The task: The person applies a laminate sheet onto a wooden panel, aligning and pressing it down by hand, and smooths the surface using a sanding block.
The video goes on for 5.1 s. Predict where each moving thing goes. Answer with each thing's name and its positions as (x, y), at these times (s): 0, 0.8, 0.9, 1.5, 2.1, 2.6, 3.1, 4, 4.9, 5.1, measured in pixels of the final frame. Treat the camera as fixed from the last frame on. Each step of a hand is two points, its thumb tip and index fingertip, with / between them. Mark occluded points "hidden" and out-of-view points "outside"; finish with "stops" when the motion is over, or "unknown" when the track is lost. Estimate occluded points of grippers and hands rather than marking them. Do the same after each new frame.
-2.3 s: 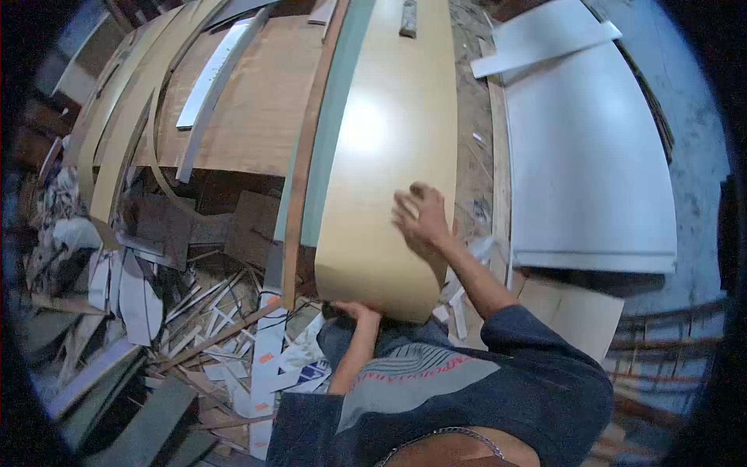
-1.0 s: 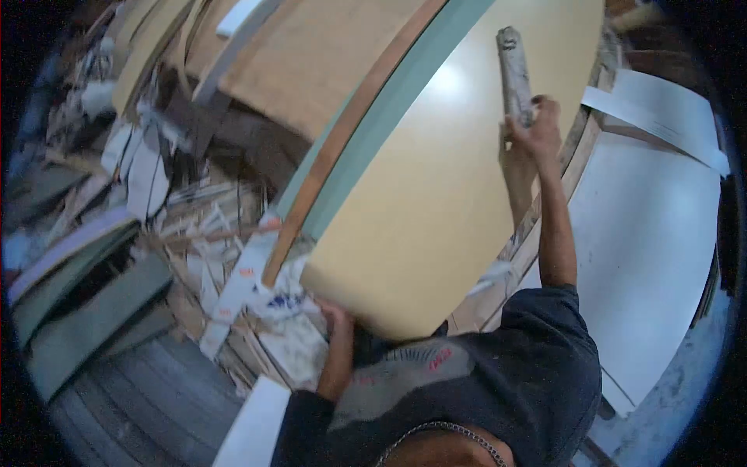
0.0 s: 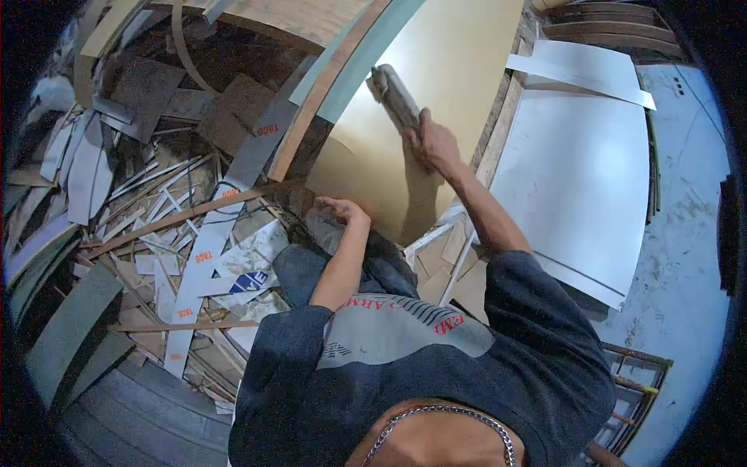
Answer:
cloth-wrapped sanding block: (399, 103) (386, 185) (408, 159) (397, 152) (400, 190) (368, 197) (409, 215) (371, 137) (372, 147) (419, 126)
cream laminate sheet on wooden panel: (438, 88) (421, 92) (426, 94) (424, 88) (420, 90) (418, 89) (414, 91) (426, 80) stops
left hand: (337, 201)/(320, 200) (338, 196)/(340, 195) (335, 197)/(336, 196) (326, 198)/(328, 202) (333, 192)/(316, 196) stops
right hand: (409, 130)/(424, 120) (396, 200)/(403, 185) (415, 181)/(425, 166) (417, 166)/(417, 156) (420, 190)/(415, 177) (394, 176)/(390, 166) (432, 199)/(424, 187) (389, 132)/(392, 119) (368, 156)/(380, 140) (400, 139)/(412, 126)

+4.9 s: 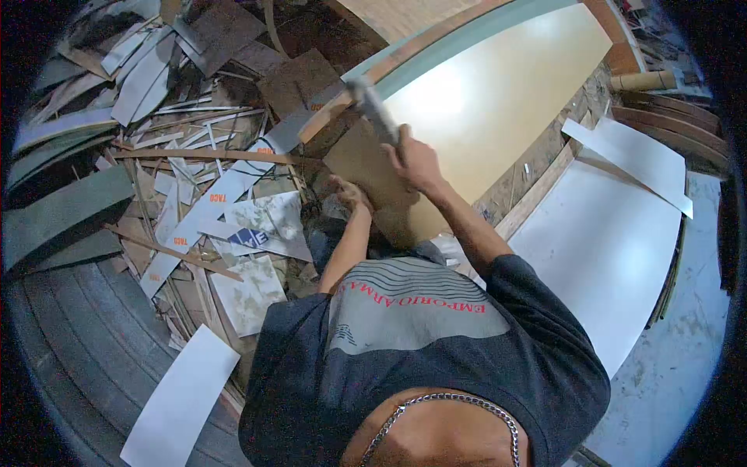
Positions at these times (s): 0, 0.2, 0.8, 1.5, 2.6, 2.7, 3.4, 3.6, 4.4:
cloth-wrapped sanding block: (377, 114) (429, 118) (424, 135) (457, 166) (465, 242) (463, 219) (434, 145) (468, 215) (455, 179)
cream laminate sheet on wooden panel: (467, 105) (469, 105) (471, 120) (480, 120) (481, 109) (478, 111) (488, 117) (495, 115) (500, 130)
left hand: (344, 175)/(335, 180) (344, 174)/(335, 179) (351, 172)/(347, 177) (327, 161)/(310, 139) (376, 130)/(367, 129) (379, 140)/(370, 137) (389, 145)/(371, 143) (397, 136)/(393, 120) (447, 174)/(486, 167)
right hand: (389, 145)/(405, 136) (425, 142)/(441, 135) (414, 175)/(431, 170) (439, 184)/(457, 190) (451, 240)/(461, 254) (442, 221)/(457, 235) (399, 156)/(419, 171) (439, 207)/(453, 226) (417, 178)/(430, 196)

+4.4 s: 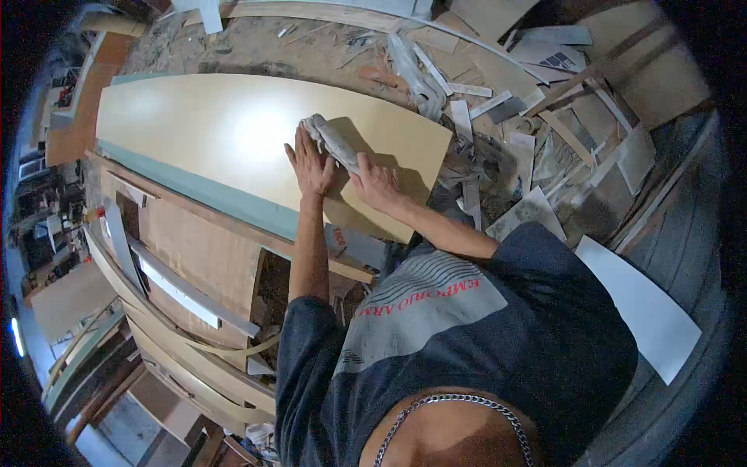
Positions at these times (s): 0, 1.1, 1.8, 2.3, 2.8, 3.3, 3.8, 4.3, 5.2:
cloth-wrapped sanding block: (334, 145) (429, 129) (434, 143) (429, 159) (441, 121) (447, 76) (441, 96) (445, 98) (431, 97)
cream laminate sheet on wooden panel: (263, 138) (309, 63) (327, 51) (328, 48) (317, 52) (283, 74) (268, 101) (245, 157) (248, 143)
left hand: (334, 153)/(304, 125) (391, 124)/(361, 85) (389, 125)/(363, 91) (388, 124)/(368, 99) (381, 107)/(370, 95) (382, 108)/(382, 103) (375, 158)/(343, 144) (337, 220)/(346, 217) (325, 221)/(337, 205)
right hand: (354, 179)/(362, 157) (421, 147)/(437, 135) (422, 169)/(439, 147) (420, 188)/(431, 163) (430, 151)/(444, 125) (434, 95)/(451, 84) (433, 106)/(443, 96) (437, 108)/(449, 93) (443, 115)/(434, 121)

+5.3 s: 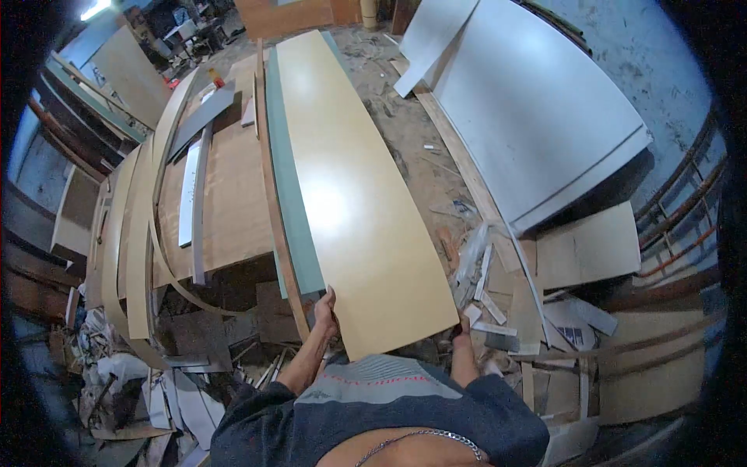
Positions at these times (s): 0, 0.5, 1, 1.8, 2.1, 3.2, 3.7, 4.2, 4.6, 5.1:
cloth-wrapped sanding block: (462, 292) (448, 244) (447, 246) (448, 243) (439, 250) (470, 353) (472, 344) (484, 328) (462, 290) (464, 328)
cream laminate sheet on wooden panel: (353, 193) (346, 178) (356, 199) (336, 205) (330, 202) (331, 226) (339, 229) (334, 234) (327, 226) (362, 217)
left hand: (330, 286)/(345, 287) (328, 286)/(342, 286) (317, 289)/(313, 287) (301, 292)/(297, 276) (308, 294)/(301, 281) (320, 301)/(329, 311) (328, 298)/(336, 303) (316, 314)/(315, 309) (337, 297)/(324, 277) (393, 280)/(395, 259)
right hand: (457, 305)/(448, 303) (442, 265)/(432, 263) (432, 269)/(426, 267) (425, 268)/(419, 267) (421, 274)/(419, 269) (460, 347)/(467, 345) (451, 358)/(466, 353) (471, 326)/(485, 327) (448, 305)/(467, 299) (451, 338)/(465, 338)

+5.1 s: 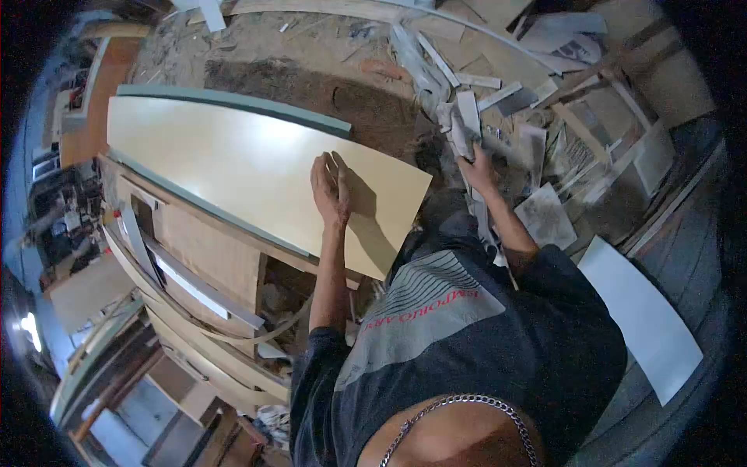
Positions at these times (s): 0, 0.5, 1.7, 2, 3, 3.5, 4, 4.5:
cloth-wrapped sanding block: (460, 134) (390, 142) (377, 145) (416, 159) (521, 207) (496, 241) (498, 224) (499, 238)
cream laminate sheet on wooden panel: (257, 166) (264, 125) (303, 172) (296, 174) (242, 203) (259, 212) (258, 204) (256, 190)
left hand: (342, 173)/(323, 156) (340, 141)/(335, 132) (344, 146)/(337, 134) (345, 146)/(339, 134) (361, 250)/(325, 227) (341, 262)/(333, 253) (323, 252)/(334, 240) (326, 241)/(335, 232)
right hand: (456, 156)/(471, 141) (398, 162)/(395, 153) (396, 195)/(388, 190) (414, 207)/(403, 201) (508, 232)/(522, 225) (510, 250)/(520, 243) (499, 246)/(507, 238) (493, 252)/(499, 244)

